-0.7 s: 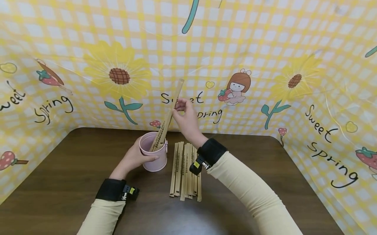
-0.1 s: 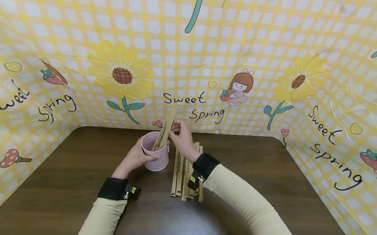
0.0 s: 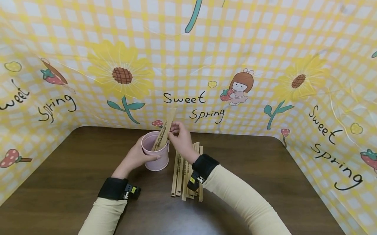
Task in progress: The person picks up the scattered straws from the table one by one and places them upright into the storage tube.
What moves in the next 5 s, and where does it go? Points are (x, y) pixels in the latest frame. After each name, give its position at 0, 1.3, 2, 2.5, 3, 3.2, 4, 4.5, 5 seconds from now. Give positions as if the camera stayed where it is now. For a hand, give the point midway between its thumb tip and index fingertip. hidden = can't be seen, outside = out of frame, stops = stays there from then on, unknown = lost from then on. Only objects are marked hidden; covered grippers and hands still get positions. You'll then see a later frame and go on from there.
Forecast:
paper-wrapped straw: (201, 187) (201, 187) (200, 173) (202, 173) (204, 168) (207, 159) (202, 121) (181, 107) (166, 122)
right hand: (165, 129) (193, 149) (195, 158) (196, 157) (199, 150) (201, 141) (199, 102) (182, 97) (166, 109)

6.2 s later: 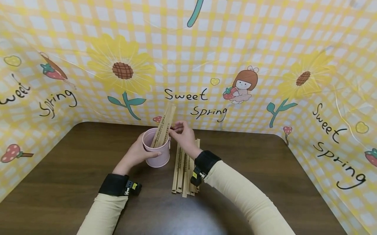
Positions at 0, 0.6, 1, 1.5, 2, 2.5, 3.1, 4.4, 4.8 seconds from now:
paper-wrapped straw: (198, 165) (198, 165) (198, 165) (199, 165) (197, 165) (202, 162) (214, 120) (170, 121) (166, 129)
right hand: (167, 127) (193, 140) (193, 153) (193, 153) (193, 153) (196, 150) (209, 109) (169, 117) (165, 126)

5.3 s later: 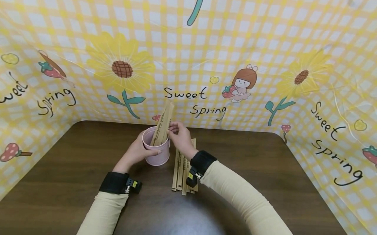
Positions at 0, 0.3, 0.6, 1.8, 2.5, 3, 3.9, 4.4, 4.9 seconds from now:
paper-wrapped straw: (196, 166) (196, 166) (196, 166) (199, 163) (199, 163) (203, 157) (170, 110) (166, 125) (167, 126)
right hand: (164, 129) (173, 123) (187, 129) (191, 153) (192, 152) (195, 143) (165, 101) (165, 114) (163, 124)

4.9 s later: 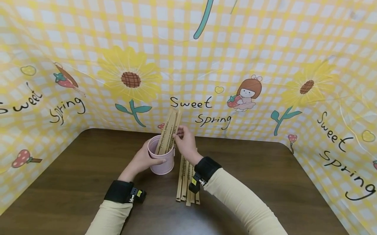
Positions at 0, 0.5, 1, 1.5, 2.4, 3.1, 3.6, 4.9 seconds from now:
paper-wrapped straw: (197, 175) (197, 175) (197, 175) (197, 175) (200, 172) (201, 171) (206, 166) (173, 133)
right hand: (169, 132) (172, 132) (193, 151) (192, 161) (194, 160) (193, 158) (196, 150) (171, 129)

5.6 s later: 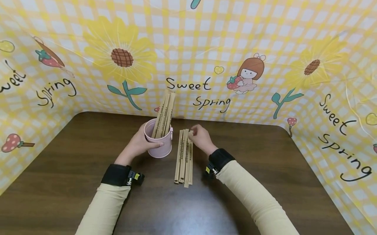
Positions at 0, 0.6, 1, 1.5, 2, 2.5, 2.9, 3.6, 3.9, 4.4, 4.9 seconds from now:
paper-wrapped straw: (191, 159) (191, 159) (195, 156) (196, 157) (197, 125) (177, 98) (170, 115) (169, 118) hidden hidden hidden
right hand: (184, 132) (186, 142) (190, 144) (191, 143) (192, 108) (174, 88) (167, 108) (166, 116) (177, 117) (185, 141) (185, 144)

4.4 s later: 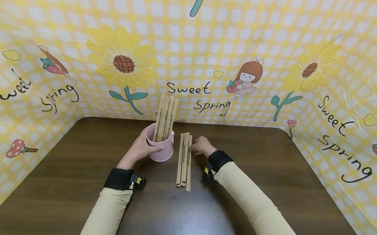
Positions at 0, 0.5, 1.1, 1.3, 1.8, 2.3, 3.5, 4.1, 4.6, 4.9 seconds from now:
paper-wrapped straw: (189, 163) (190, 161) (195, 161) (196, 160) (188, 105) (174, 117) (171, 124) hidden hidden hidden
right hand: (186, 145) (186, 147) (187, 146) (188, 144) (187, 92) (170, 110) (167, 121) (179, 129) (182, 149) (182, 149)

